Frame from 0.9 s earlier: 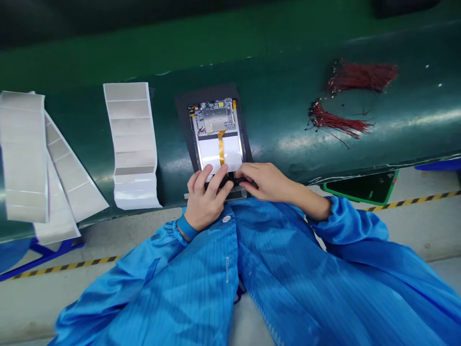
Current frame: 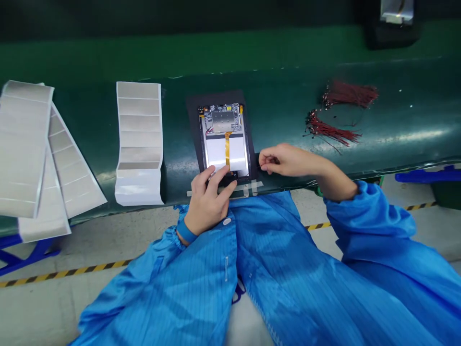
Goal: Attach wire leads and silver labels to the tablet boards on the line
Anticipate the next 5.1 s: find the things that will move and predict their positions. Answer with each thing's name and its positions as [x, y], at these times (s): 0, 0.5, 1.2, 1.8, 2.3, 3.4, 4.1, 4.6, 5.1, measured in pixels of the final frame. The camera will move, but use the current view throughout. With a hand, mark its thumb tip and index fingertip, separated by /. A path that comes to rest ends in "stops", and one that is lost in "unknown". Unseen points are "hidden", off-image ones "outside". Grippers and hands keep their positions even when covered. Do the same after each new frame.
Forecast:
sheet of silver labels: [140, 143] [140, 143] [145, 146] [149, 152] [144, 164] [142, 143] [138, 150] [135, 156] [135, 156]
small silver label: hidden hidden hidden hidden hidden [140, 169] [219, 152] [225, 177] [221, 178]
thin red wire lead: [252, 169] [237, 157] [243, 166] [243, 166] [243, 166] hidden hidden hidden hidden
left hand: [224, 195]/[236, 185] [229, 190]/[237, 183] [165, 192]/[124, 173] [154, 212]/[142, 207] [128, 201]/[96, 177] [148, 172]/[144, 173] unknown
right hand: [262, 168]/[263, 170] [238, 143]/[243, 142] [240, 128]/[253, 136] [161, 210]/[153, 191] [144, 209]/[150, 191] [150, 161]/[151, 161] [224, 152]/[220, 155] [231, 176]/[233, 178] [230, 177]/[231, 179]

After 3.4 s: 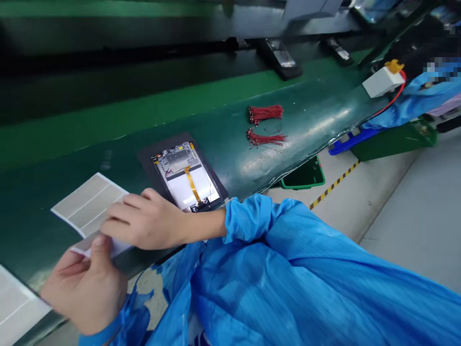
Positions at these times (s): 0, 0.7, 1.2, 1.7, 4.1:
sheet of silver labels: [95, 213] [89, 225] [85, 235] stops
small silver label: [101, 240] [186, 186] [210, 204] [206, 207] [185, 206]
right hand: [112, 226]/[112, 227] [187, 187]/[185, 191] [204, 204]/[207, 205] [204, 206]/[205, 208] [215, 208]/[199, 203]

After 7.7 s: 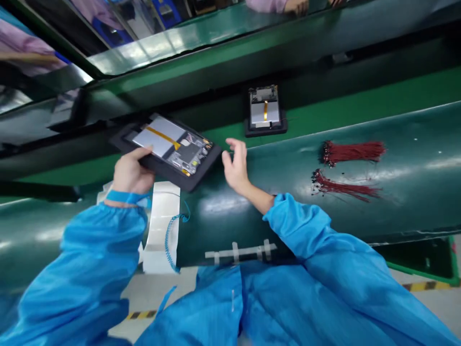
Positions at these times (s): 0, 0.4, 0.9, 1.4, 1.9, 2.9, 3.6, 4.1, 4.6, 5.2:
open tablet on black foam tray: [169, 149] [225, 212] [231, 210] [230, 203] [233, 213] [232, 208] stops
thin red wire lead: hidden hidden hidden hidden [315, 195] [245, 239] stops
left hand: [155, 146]/[155, 141] [214, 217]/[205, 210] [213, 227]/[209, 211] [231, 226]/[205, 201] [244, 228]/[244, 221] [226, 255]/[229, 250] [235, 255]/[245, 245] [239, 249]/[245, 245] [234, 252]/[246, 248] [231, 255]/[246, 251]
right hand: [223, 153]/[220, 143] [250, 187]/[248, 186] [264, 230]/[259, 196] [320, 193]/[310, 189] [312, 200]/[306, 202] [251, 243]/[251, 245] [249, 242]/[250, 243] [250, 242]/[248, 241] [249, 241]/[248, 242] [254, 245]/[246, 239]

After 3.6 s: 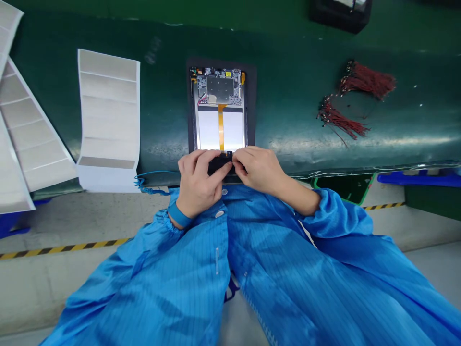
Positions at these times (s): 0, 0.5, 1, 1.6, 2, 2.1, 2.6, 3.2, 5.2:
sheet of silver labels: [109, 121] [109, 121] [109, 121] [109, 121] [109, 121] [109, 121] [109, 121] [75, 125] [121, 154]
left hand: [218, 174]/[232, 164] [225, 167]/[231, 165] [217, 171]/[234, 166] [213, 174]/[234, 169] [216, 170]/[235, 165] [220, 171]/[235, 166] [140, 170]/[104, 145] [99, 164]/[79, 155] unknown
right hand: [237, 162]/[236, 166] [238, 162]/[234, 163] [237, 161]/[233, 163] [242, 165]/[234, 158] [242, 164]/[235, 158] [244, 163]/[236, 156] [306, 38]/[306, 58] [129, 185]/[112, 165] [151, 131]/[136, 120]

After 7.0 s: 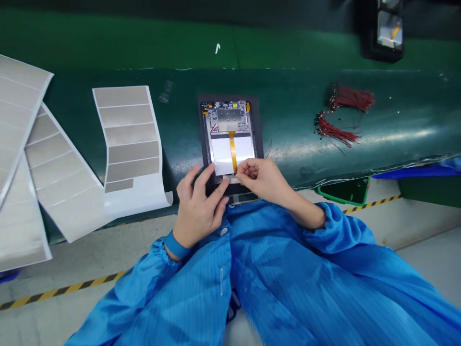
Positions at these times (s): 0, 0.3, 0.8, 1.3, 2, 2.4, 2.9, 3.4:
small silver label: [231, 180] [231, 179] [231, 179] [229, 179] [229, 179] [226, 177] [222, 176] [218, 175]
left hand: [224, 199]/[230, 180] [226, 199]/[230, 180] [226, 197]/[228, 177] [223, 198]/[228, 177] [246, 200]/[242, 175] [246, 197]/[246, 174] [251, 201]/[251, 175] [229, 199]/[234, 177]
right hand: [238, 177]/[239, 180] [238, 176]/[238, 179] [240, 175]/[237, 170] [240, 175]/[236, 168] [249, 167]/[248, 168] [252, 165]/[250, 167] [253, 165]/[250, 168] [255, 166]/[252, 170]

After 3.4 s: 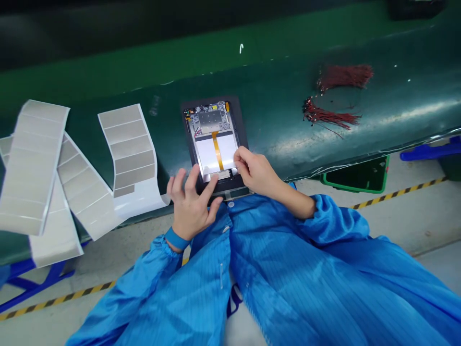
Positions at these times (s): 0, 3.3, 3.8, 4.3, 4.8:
open tablet on black foam tray: hidden hidden [193, 136] [216, 155] [216, 147]
small silver label: [220, 175] [256, 10] stops

